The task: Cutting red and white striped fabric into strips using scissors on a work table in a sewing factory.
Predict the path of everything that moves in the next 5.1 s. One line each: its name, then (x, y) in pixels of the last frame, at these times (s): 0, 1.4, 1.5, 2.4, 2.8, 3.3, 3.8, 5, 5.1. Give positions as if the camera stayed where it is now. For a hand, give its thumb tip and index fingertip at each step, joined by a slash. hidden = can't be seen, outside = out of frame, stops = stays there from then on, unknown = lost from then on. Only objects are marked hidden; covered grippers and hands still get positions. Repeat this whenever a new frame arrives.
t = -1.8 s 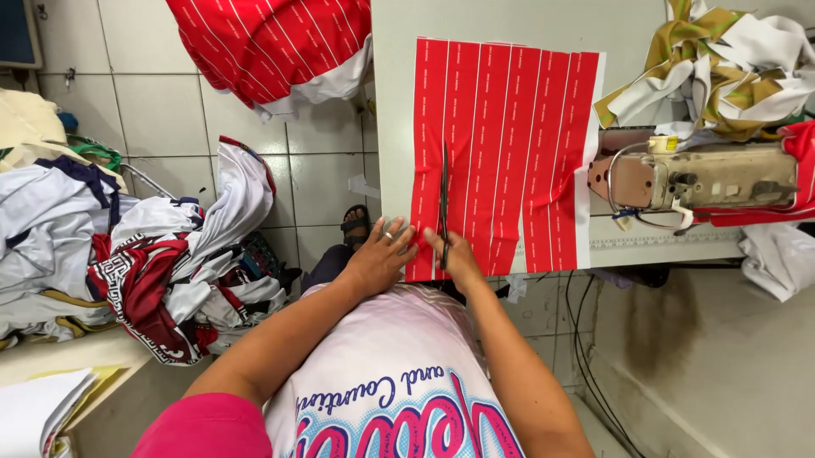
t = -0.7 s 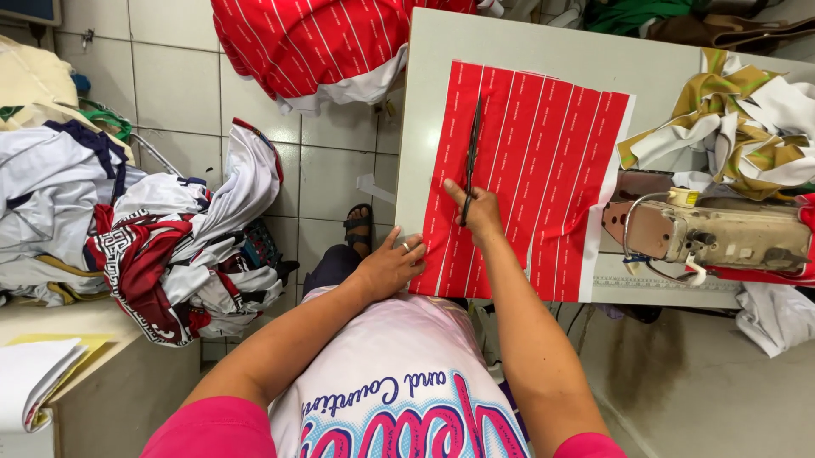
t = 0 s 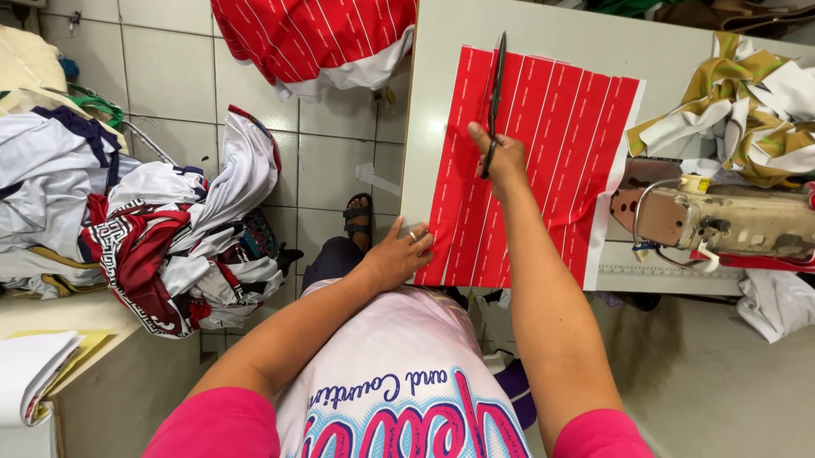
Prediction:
black scissors: (493, 108) (486, 253) (485, 252) (502, 199) (508, 177) (513, 154) (523, 126) (512, 268) (509, 265)
left hand: (408, 272)/(430, 254) (435, 286)/(460, 260) (435, 287)/(460, 261) (436, 285)/(459, 261) (435, 284)/(458, 262) (439, 287)/(460, 264) (441, 288)/(459, 264) (456, 286)/(484, 262) (456, 286)/(484, 262)
right hand: (469, 124)/(482, 151) (464, 279)/(471, 294) (464, 276)/(472, 293) (480, 222)/(490, 242) (485, 199)/(497, 218) (489, 173)/(499, 194) (498, 145)/(509, 169) (496, 291)/(498, 309) (492, 287)/(495, 307)

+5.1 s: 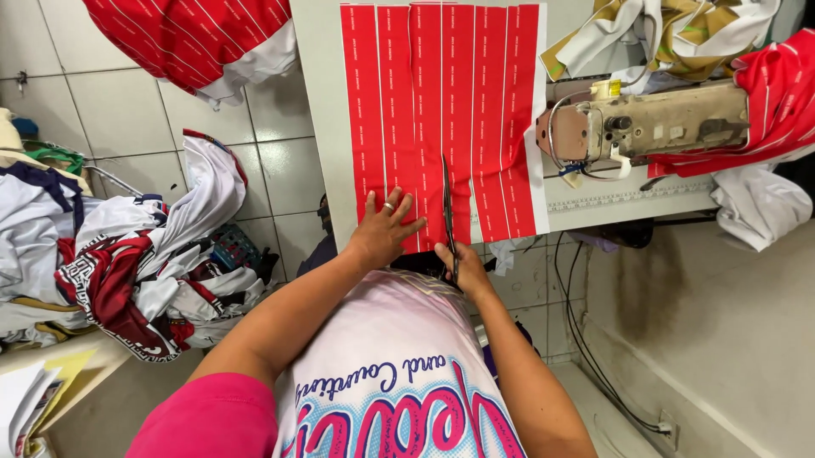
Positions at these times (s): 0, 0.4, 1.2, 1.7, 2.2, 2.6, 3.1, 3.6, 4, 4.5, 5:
black scissors: (448, 219) (450, 200) (451, 146) (451, 114) (452, 86) (461, 58) (499, 266) (475, 215) (479, 183) (480, 157) (484, 131)
left hand: (400, 251)/(424, 221) (403, 252)/(424, 224) (409, 254)/(424, 226) (408, 253)/(424, 226) (408, 253)/(424, 226) (415, 252)/(425, 226) (429, 246)/(447, 214) stops
right hand: (434, 244)/(444, 264) (433, 223)/(443, 244) (432, 172)/(445, 192) (432, 142)/(448, 164) (428, 114)/(449, 136) (444, 80)/(458, 107) (498, 295)/(508, 312) (459, 238)/(469, 257) (462, 212)/(477, 231) (460, 183)/(475, 204) (463, 154)/(479, 175)

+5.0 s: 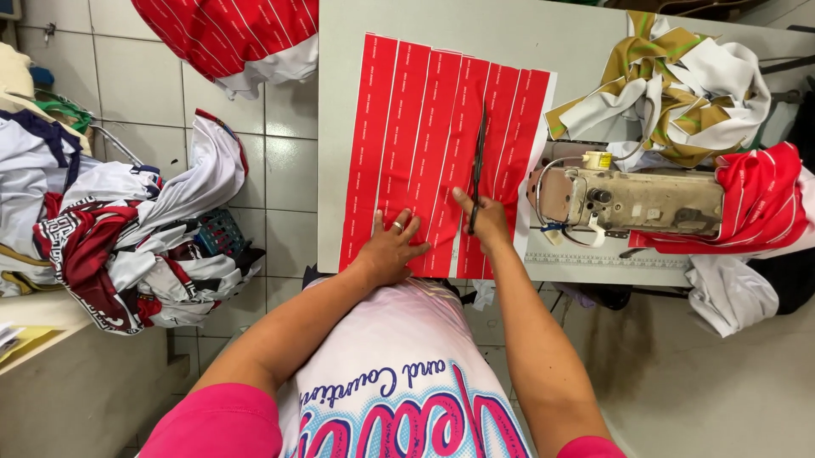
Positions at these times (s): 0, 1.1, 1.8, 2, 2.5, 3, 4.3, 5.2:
black scissors: (478, 172) (496, 112) (480, 307) (513, 317) (662, 348) (587, 343) (442, 325) (398, 310)
red striped fabric panel with white edge: (446, 159) (438, 160) (504, 177) (504, 177) (504, 177) (484, 231) (396, 105) (396, 152)
bunch of red fabric strips: hidden hidden (412, 161) (401, 155) (618, 295) (730, 206) stops
left hand: (408, 274)/(428, 246) (409, 272)/(424, 241) (430, 245)/(434, 216) (408, 244)/(411, 239) (727, 307)/(740, 303) (489, 283)/(495, 244) (395, 217)/(404, 172) (351, 303)/(365, 267)
right hand: (453, 190)/(466, 212) (471, 129)/(481, 157) (465, 346)/(475, 356) (502, 356)/(515, 362) (624, 366)/(622, 376) (565, 373)/(565, 378) (420, 353)/(429, 367) (390, 337)/(395, 346)

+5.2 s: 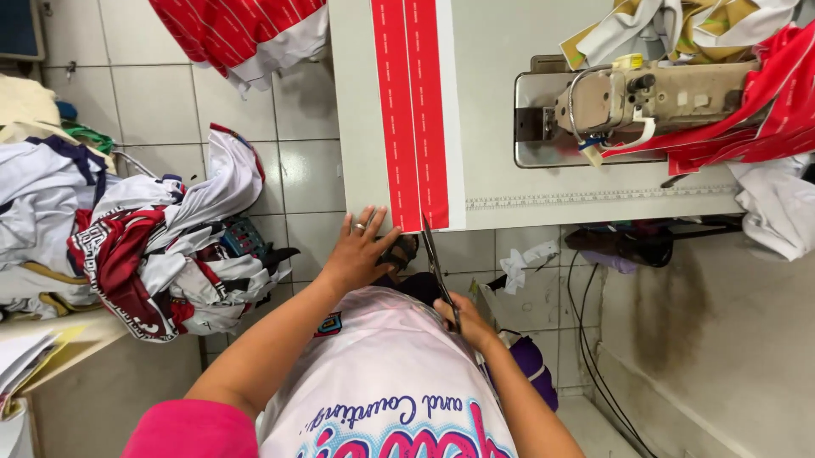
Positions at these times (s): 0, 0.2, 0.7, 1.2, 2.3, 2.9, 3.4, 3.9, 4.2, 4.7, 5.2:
black scissors: (438, 274) (429, 268) (427, 247) (425, 220) (418, 125) (414, 86) (410, 54) (483, 250) (471, 280) (449, 262) (449, 225)
red striped fabric panel with white edge: (418, 112) (418, 122) (420, 124) (421, 116) (424, 87) (424, 81) (428, 82) (417, 94) (420, 122) stops
left hand: (390, 270)/(400, 230) (391, 272)/(402, 231) (390, 275)/(403, 232) (388, 275)/(401, 232) (383, 249)/(404, 228) (384, 227)/(396, 224) (386, 226)/(396, 224) (397, 247)/(414, 219) (412, 262)/(426, 227) stops
right hand: (433, 301)/(440, 312) (416, 296)/(424, 305) (409, 273)/(423, 286) (406, 245)/(421, 263) (398, 152)/(416, 173) (395, 118)/(413, 138) (391, 87)/(410, 106) (479, 277)/(484, 297) (465, 306)/(469, 322) (434, 290)/(445, 303) (427, 250)/(443, 266)

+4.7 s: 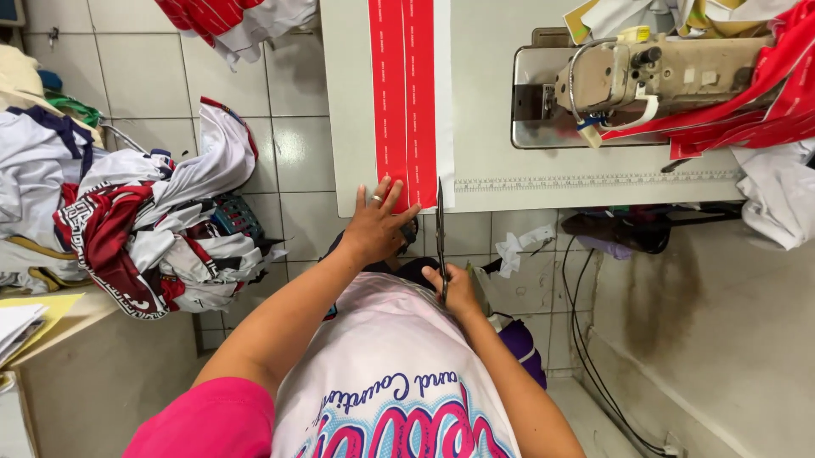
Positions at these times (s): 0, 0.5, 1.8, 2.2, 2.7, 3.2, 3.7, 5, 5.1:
black scissors: (441, 242) (441, 203) (438, 106) (441, 76) (439, 44) (436, 14) (478, 206) (432, 169) (428, 161)
red striped fabric panel with white edge: (411, 102) (413, 98) (411, 62) (415, 52) (420, 50) (418, 52) (416, 69) (426, 74) (424, 75)
left hand: (400, 243)/(418, 207) (396, 240)/(418, 206) (393, 221)/(412, 206) (391, 211)/(411, 205) (393, 206)/(412, 203) (395, 211)/(407, 205) (411, 201)/(426, 162) (392, 164)/(399, 103) (392, 164)/(398, 104)
right hand: (424, 269)/(436, 283) (417, 229)/(434, 245) (417, 136)/(435, 157) (417, 110)/(436, 129) (415, 80)/(435, 101) (413, 41)/(434, 69) (471, 225)/(468, 248) (418, 195)/(427, 218) (410, 189)/(421, 210)

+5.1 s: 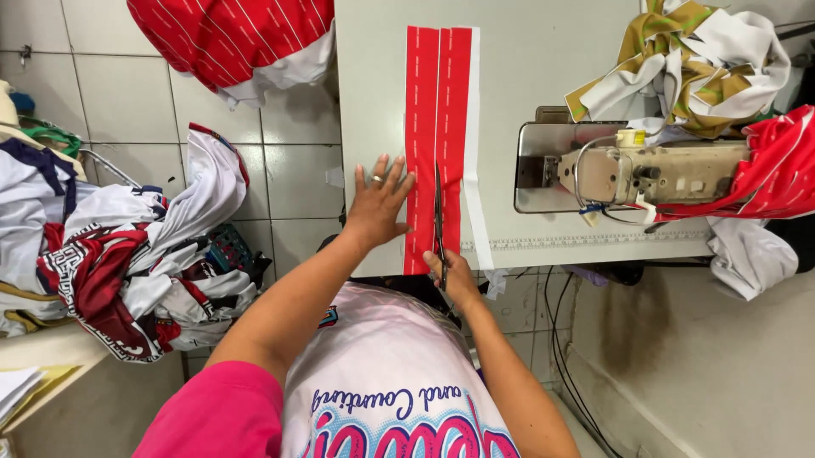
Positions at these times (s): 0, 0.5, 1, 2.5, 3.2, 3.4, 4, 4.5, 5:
black scissors: (439, 225) (440, 197) (443, 169) (478, 145) (466, 232) (467, 229) (471, 230) (476, 214) (484, 175)
left hand: (407, 231)/(413, 174) (407, 229)/(413, 177) (407, 230)/(414, 180) (413, 232)/(417, 180) (424, 264)/(443, 228) (427, 263)/(446, 228) (426, 264)/(444, 232) (438, 222)/(458, 186) (438, 222)/(458, 186)
right hand: (422, 252)/(432, 270) (421, 224)/(433, 243) (421, 196)/(436, 216) (470, 176)/(477, 199) (443, 252)/(455, 269) (442, 253)/(455, 270) (448, 253)/(460, 271) (454, 237)/(468, 255) (456, 197)/(472, 219)

